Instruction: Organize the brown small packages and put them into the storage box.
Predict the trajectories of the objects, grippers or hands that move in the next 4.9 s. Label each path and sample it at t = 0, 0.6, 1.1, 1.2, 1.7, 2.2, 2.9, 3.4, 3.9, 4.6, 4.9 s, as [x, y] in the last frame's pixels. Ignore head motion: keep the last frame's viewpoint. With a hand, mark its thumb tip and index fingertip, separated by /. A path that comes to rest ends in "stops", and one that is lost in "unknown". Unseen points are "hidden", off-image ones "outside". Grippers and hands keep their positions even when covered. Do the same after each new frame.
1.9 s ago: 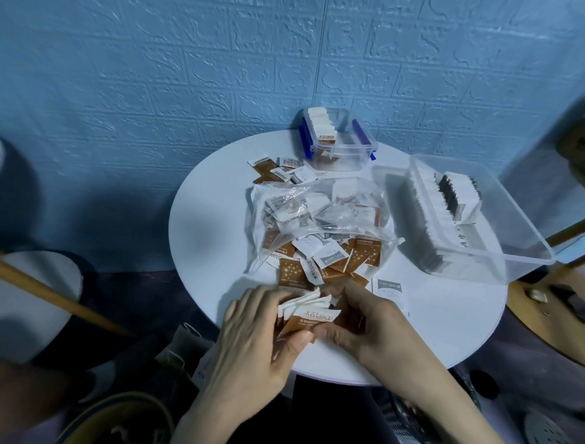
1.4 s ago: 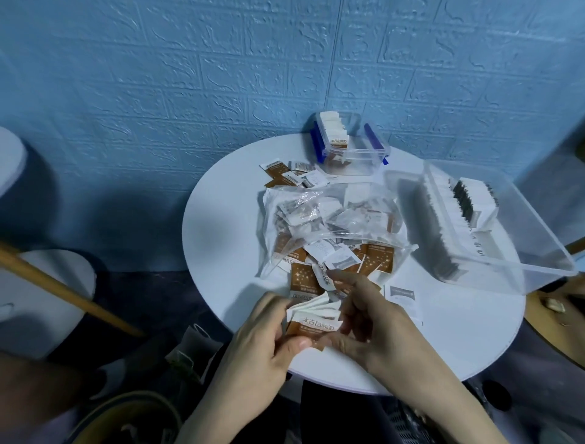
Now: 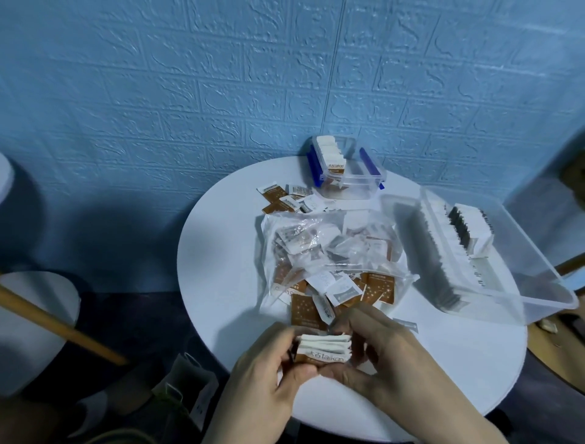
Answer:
stack of brown sugar packets: [324, 349] [375, 155] [349, 163] [344, 166] [340, 172] [338, 173] [334, 182] stops
left hand: [316, 368]/[325, 337] [322, 178]/[320, 163] [336, 160]/[335, 158] [335, 162]/[332, 161] [334, 165]/[341, 158] [337, 166]/[340, 161] [335, 174]/[335, 151] [312, 235]/[315, 222] [317, 333]/[316, 315] [339, 352]/[316, 319] [339, 352]/[317, 315]
right hand: [320, 376]/[333, 345] [374, 166]/[385, 154] [354, 171]/[359, 159] [350, 175]/[354, 164] [339, 180]/[343, 172] [350, 171]/[345, 165] [359, 170]/[358, 167] [403, 241]/[385, 224] [359, 338]/[359, 314] [346, 372]/[352, 358] [345, 337]/[357, 310]

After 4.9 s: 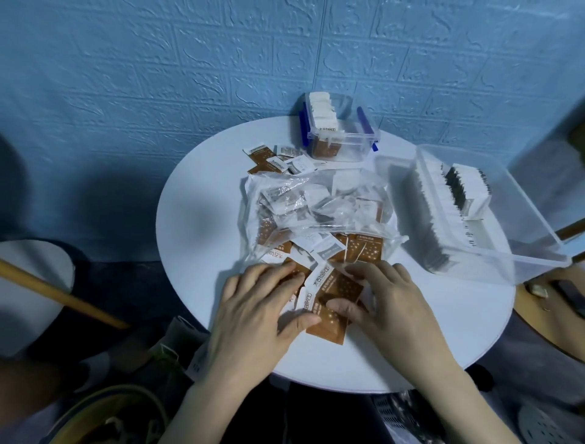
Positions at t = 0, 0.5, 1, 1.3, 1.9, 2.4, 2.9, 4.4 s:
stack of brown sugar packets: hidden [347, 274] [276, 319] [268, 303] [299, 308] [261, 296] [262, 300] [250, 292]
left hand: [319, 311]/[300, 276] [313, 297]/[301, 275] [257, 293]/[274, 315] [248, 286]/[259, 300] [289, 305]/[291, 296] [261, 292]/[258, 285] [268, 300]/[260, 288] [258, 303]/[252, 286]
right hand: [325, 295]/[341, 270] [350, 279]/[357, 285] [306, 326]/[314, 302] [314, 314]/[322, 281] [312, 314]/[321, 315] [325, 318]/[342, 284] [320, 290]/[324, 294] [298, 298]/[307, 304]

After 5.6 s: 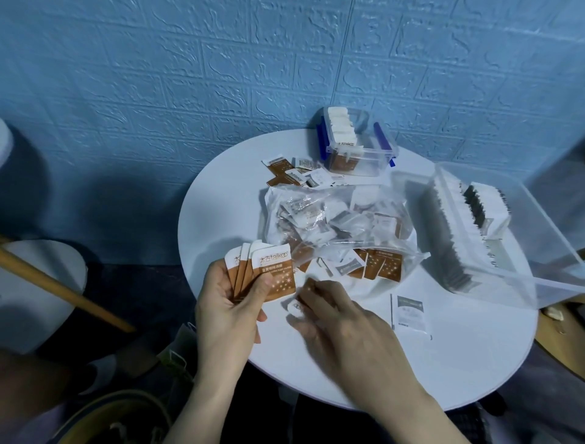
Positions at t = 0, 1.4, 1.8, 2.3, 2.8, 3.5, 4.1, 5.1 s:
stack of brown sugar packets: [261, 270] [339, 326] [341, 327] [337, 328] [341, 336] [369, 231] [391, 113] [360, 124]
left hand: [266, 274]/[252, 264] [334, 325]/[339, 296] [356, 350]/[337, 309] [327, 353]/[332, 299] [343, 361]/[345, 314] [357, 246]/[371, 200] [362, 149]/[354, 123] [350, 151]/[353, 141]
right hand: [296, 321]/[297, 301] [346, 350]/[349, 310] [341, 346]/[349, 312] [339, 369]/[343, 311] [343, 372]/[353, 325] [366, 245]/[362, 221] [390, 120]/[396, 110] [367, 113]/[368, 98]

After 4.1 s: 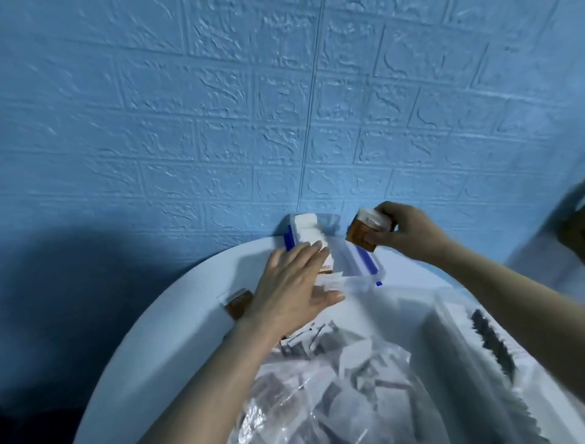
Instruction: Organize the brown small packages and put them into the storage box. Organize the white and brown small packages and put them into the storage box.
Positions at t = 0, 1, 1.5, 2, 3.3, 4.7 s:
stack of brown sugar packets: [368, 229] [333, 228] [336, 232] stops
clear plastic bag of packets: [329, 392] [329, 392] [329, 392] [327, 372] [334, 405] [332, 423]
left hand: [345, 291]/[328, 246] [329, 282]/[330, 264] [299, 412]/[305, 371] outside outside outside
right hand: [369, 238]/[374, 226] [338, 218]/[337, 202] [426, 397]/[428, 391] outside outside outside

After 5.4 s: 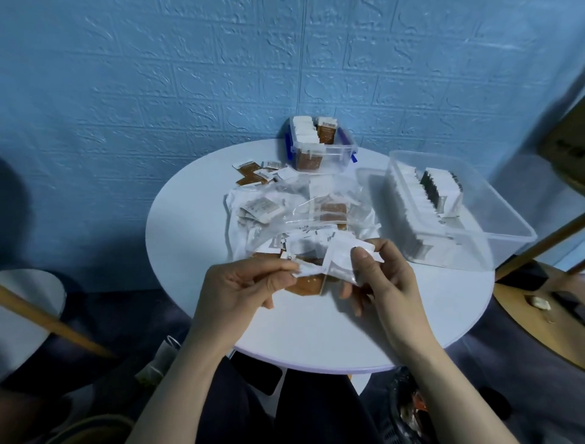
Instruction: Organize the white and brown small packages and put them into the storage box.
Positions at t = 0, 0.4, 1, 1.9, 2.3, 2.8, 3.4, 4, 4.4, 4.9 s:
stack of white packets: [303, 268] [295, 272] [279, 277] [292, 281] [289, 282] [285, 280] [288, 282] [284, 280] [283, 281] [289, 282]
left hand: [292, 276]/[299, 267] [292, 278]/[292, 269] [276, 283]/[268, 267] [291, 287]/[287, 269] [290, 288]/[286, 267] [285, 283]/[283, 262] [292, 297]/[288, 266] [287, 283]/[295, 246] [289, 299]/[285, 235] [294, 301]/[295, 250]
right hand: [357, 248]/[359, 261] [347, 265]/[363, 275] [350, 253]/[351, 263] [301, 254]/[295, 220] [335, 247]/[332, 231] [345, 264]/[344, 263] [313, 252]/[311, 255] [320, 240]/[313, 234] [312, 283]/[326, 289] [310, 303]/[313, 275]

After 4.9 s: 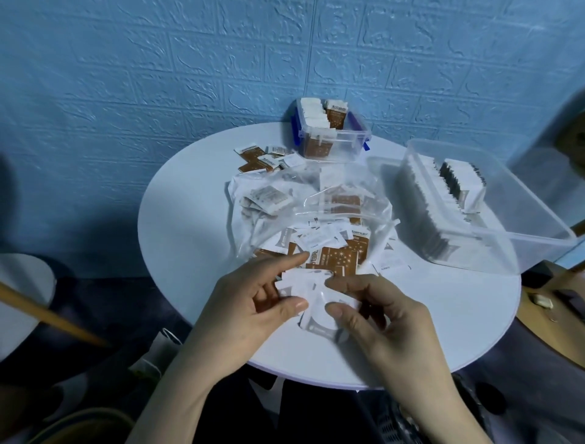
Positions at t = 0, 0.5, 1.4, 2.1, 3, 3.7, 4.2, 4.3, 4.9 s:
stack of white packets: [302, 286] [313, 294] [317, 295] [314, 292] [322, 294] [313, 298] [313, 294] stops
white packet with gray stripe: [388, 262] [388, 262] [396, 316] [345, 310] hidden hidden hidden hidden hidden
small white packet: hidden hidden hidden hidden [322, 239] [318, 240] [331, 231] [334, 229] [373, 290]
left hand: [306, 307]/[309, 249] [325, 313]/[324, 266] [314, 317]/[316, 270] [313, 324]/[318, 269] [326, 302]/[311, 258] [317, 315]/[311, 281] [315, 310]/[306, 272] [313, 313]/[304, 273] [313, 314]/[303, 284]
right hand: [324, 309]/[329, 279] [320, 315]/[340, 314] [408, 335]/[402, 294] [338, 320]/[361, 310] [319, 310]/[327, 299] [320, 247]/[317, 226] [321, 240]/[322, 240] [338, 235]/[337, 234] [368, 312]/[376, 272]

